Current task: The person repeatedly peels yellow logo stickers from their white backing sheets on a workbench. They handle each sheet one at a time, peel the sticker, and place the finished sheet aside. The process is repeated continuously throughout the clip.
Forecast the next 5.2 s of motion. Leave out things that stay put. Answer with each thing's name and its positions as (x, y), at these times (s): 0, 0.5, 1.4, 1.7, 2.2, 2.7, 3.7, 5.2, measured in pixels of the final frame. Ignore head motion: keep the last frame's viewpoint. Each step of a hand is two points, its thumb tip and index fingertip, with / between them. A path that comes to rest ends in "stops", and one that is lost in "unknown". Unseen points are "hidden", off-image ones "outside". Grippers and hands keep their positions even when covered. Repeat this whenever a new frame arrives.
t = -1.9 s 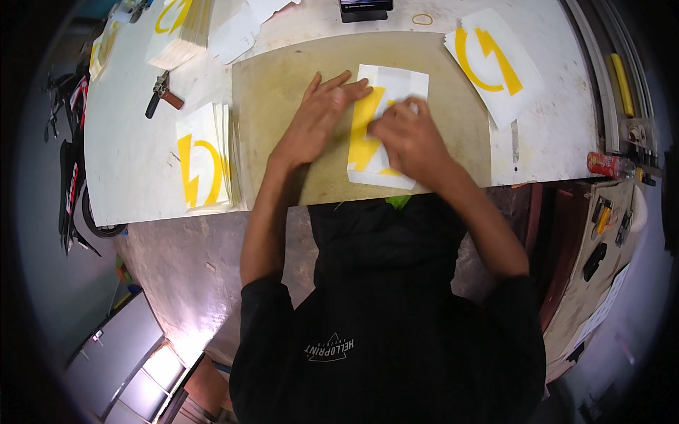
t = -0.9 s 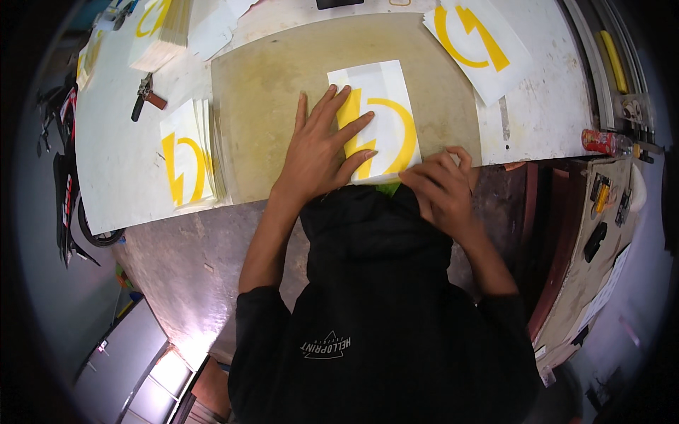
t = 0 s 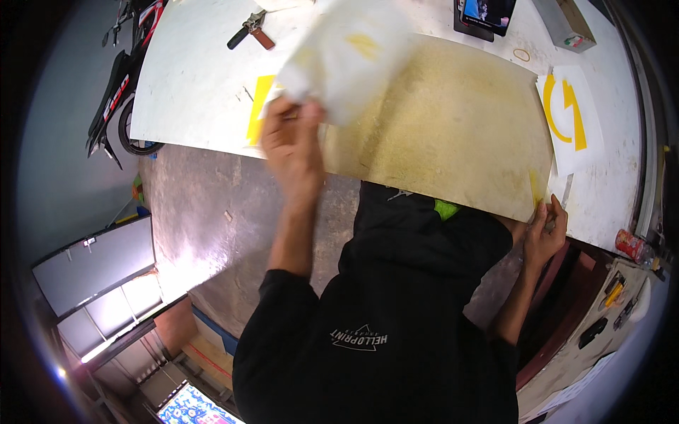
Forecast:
white paper bag with yellow logo: (345, 58) (277, 107) stops
white paper bag with yellow logo: (571, 117) (571, 117) (440, 147) (453, 168) (452, 167) (445, 179) (456, 155) (460, 121)
translucent yellow plastic scraper: (536, 189) (548, 198) stops
left hand: (314, 107)/(309, 95) (265, 164)/(269, 152) (410, 135)/(420, 139) (402, 128)/(422, 134) (408, 123)/(422, 139) (405, 124)/(414, 136) (430, 142)/(439, 149) (439, 163)/(453, 143)
right hand: (543, 205)/(551, 196) (551, 179)/(562, 171) (496, 181)/(513, 166) (512, 179)/(512, 181) (495, 206)/(496, 193) (469, 220)/(466, 202) (510, 152)/(497, 155) (501, 173)/(522, 160)

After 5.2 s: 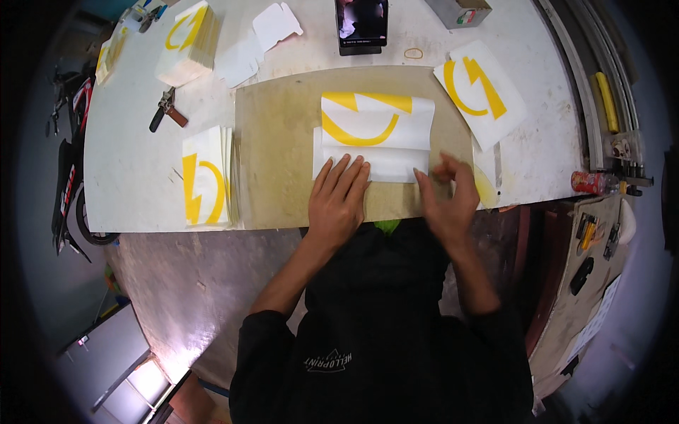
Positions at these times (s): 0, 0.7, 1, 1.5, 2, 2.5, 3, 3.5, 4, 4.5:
white paper bag with yellow logo: (376, 138) (375, 152) (378, 154) (377, 148) (376, 146) (373, 146) (376, 148) (373, 141) stops
left hand: (361, 186)/(367, 165) (335, 217)/(330, 185) (338, 217)/(339, 188) (338, 214)/(333, 182) (339, 214)/(334, 185) (327, 208)/(327, 186) (337, 185)/(325, 183) (342, 186)/(337, 163) (342, 189)/(332, 100) (336, 197)/(329, 98)
right hand: (423, 176)/(439, 156) (362, 212)/(367, 189) (412, 209)/(422, 195) (351, 215)/(352, 186) (353, 218)/(354, 186) (385, 214)/(385, 185) (346, 203)/(339, 179) (346, 153)/(337, 121) (339, 152)/(335, 96) (338, 222)/(346, 173)

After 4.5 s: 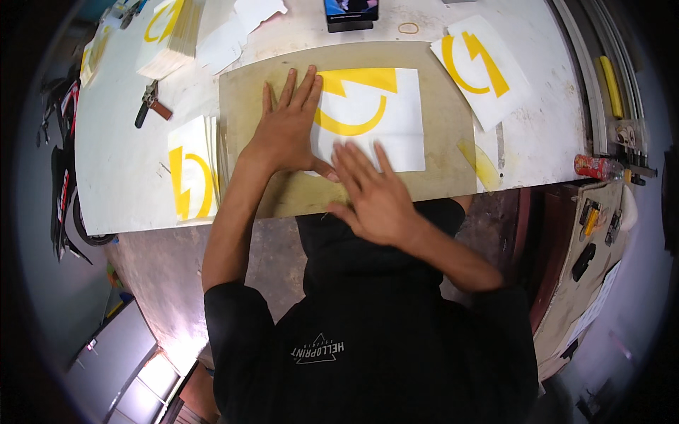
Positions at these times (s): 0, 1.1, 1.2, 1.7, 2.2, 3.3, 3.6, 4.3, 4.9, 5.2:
white paper bag with yellow logo: (363, 120) (368, 133) (368, 134) (367, 135) (367, 135) (366, 134) (365, 137) (367, 134) (369, 135) (396, 137)
translucent yellow plastic scraper: (480, 163) (480, 163) (480, 163) (480, 163) (480, 163) (480, 163) (480, 163) (384, 120) (447, 144) (420, 124)
left hand: (328, 182)/(315, 78) (354, 188)/(349, 161) (354, 188)/(348, 161) (352, 187)/(348, 163) (334, 192)/(333, 169) (373, 162)/(357, 123) (370, 163)/(338, 115) (368, 162)/(334, 115) (368, 165)/(330, 119) (378, 157)/(353, 117)
right hand: (331, 209)/(337, 157) (402, 179)/(400, 159) (402, 180)/(402, 159) (403, 179)/(403, 161) (396, 179)/(395, 152) (376, 101)/(376, 92) (384, 146)/(392, 109) (396, 146)/(393, 122) (452, 161)/(460, 147) (436, 149)/(432, 132)

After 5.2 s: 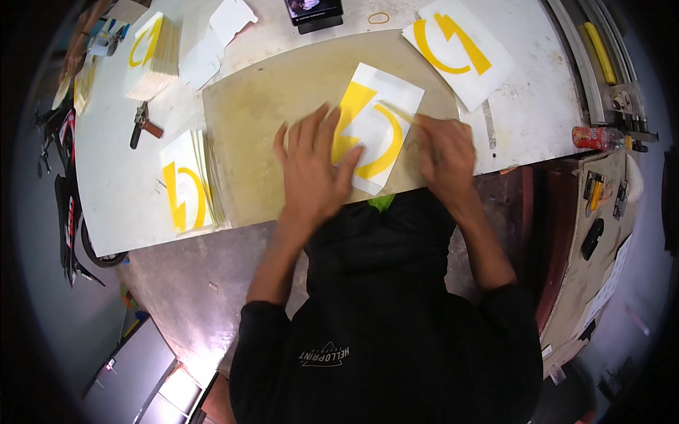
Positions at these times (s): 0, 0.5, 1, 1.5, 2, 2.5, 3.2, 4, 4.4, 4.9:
white paper bag with yellow logo: (376, 127) (370, 130) (366, 140) (362, 133) (319, 112) (186, 178) stops
white paper bag with yellow logo: (459, 50) (459, 50) (459, 50) (459, 50) (459, 50) (461, 45) (442, 67) (378, 131) (379, 137) (359, 144)
white paper bag with yellow logo: hidden hidden hidden hidden hidden hidden hidden (511, 43) (453, 47) (453, 48)
translucent yellow plastic scraper: (400, 112) (354, 159) (371, 211) (386, 174) (463, 149) stops
left hand: (362, 150)/(333, 113) (347, 108)/(356, 92) (361, 158)/(352, 121) (363, 179)/(356, 127) (292, 142)/(288, 135) (201, 233)/(197, 221) (335, 115)/(359, 95) (344, 148)/(330, 126) (340, 133)/(350, 140) (292, 144)/(312, 144)
right hand: (421, 136)/(414, 119) (387, 169)/(376, 161) (403, 217)/(390, 208) (408, 175)/(403, 157) (472, 143)/(480, 122) (454, 88)/(463, 69) (448, 124)/(452, 120) (533, 78)/(535, 77) (474, 102)/(477, 85) (416, 127)/(419, 133)

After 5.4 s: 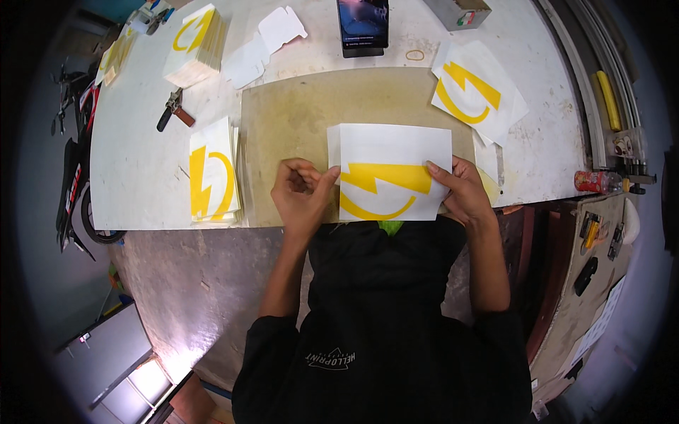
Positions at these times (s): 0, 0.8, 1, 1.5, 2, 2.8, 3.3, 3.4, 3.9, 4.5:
white paper bag with yellow logo: (390, 172) (382, 177) (382, 167) (383, 155) (379, 136) (384, 142) (381, 142) (380, 144) (381, 152) (383, 156)
left hand: (323, 171)/(317, 162) (328, 137)/(358, 144) (330, 139)/(358, 141) (331, 134)/(355, 132) (345, 172)/(304, 139) (350, 173)/(311, 131) (368, 197)/(379, 179) (368, 200)/(379, 182) (342, 220)/(337, 193) (336, 205)/(337, 191)
right hand: (430, 162)/(420, 156) (439, 141)/(412, 139) (432, 181)/(416, 153) (421, 185)/(417, 165) (415, 154)/(419, 143) (416, 162)/(428, 136) (416, 187)/(422, 168) (407, 197)/(407, 180) (366, 221)/(373, 195) (430, 204)/(447, 187)

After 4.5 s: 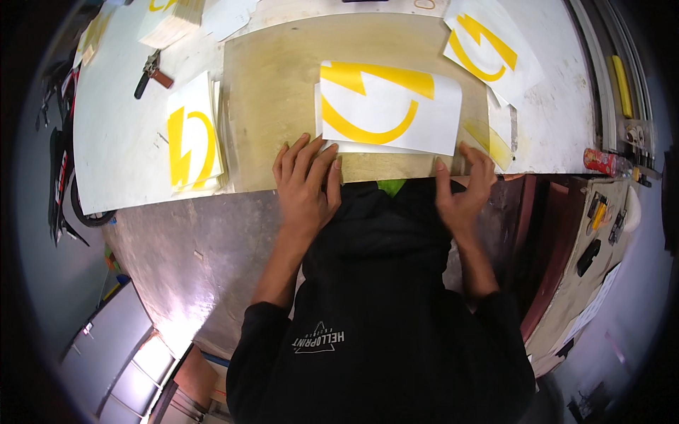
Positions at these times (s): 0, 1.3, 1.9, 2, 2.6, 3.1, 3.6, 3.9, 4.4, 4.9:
white paper bag with yellow logo: (388, 108) (382, 98) stops
left hand: (332, 163)/(334, 148) (344, 152)/(335, 110) (334, 159)/(332, 56) (335, 157)/(334, 55) unknown
right hand: (438, 165)/(457, 147) (346, 113)/(347, 60) (394, 100)/(416, 51) (409, 93)/(424, 53) (435, 157)/(439, 129) (436, 158)/(439, 127) (444, 156)/(450, 129) (438, 166)/(435, 163) (425, 149)/(419, 158) (421, 149)/(414, 162)

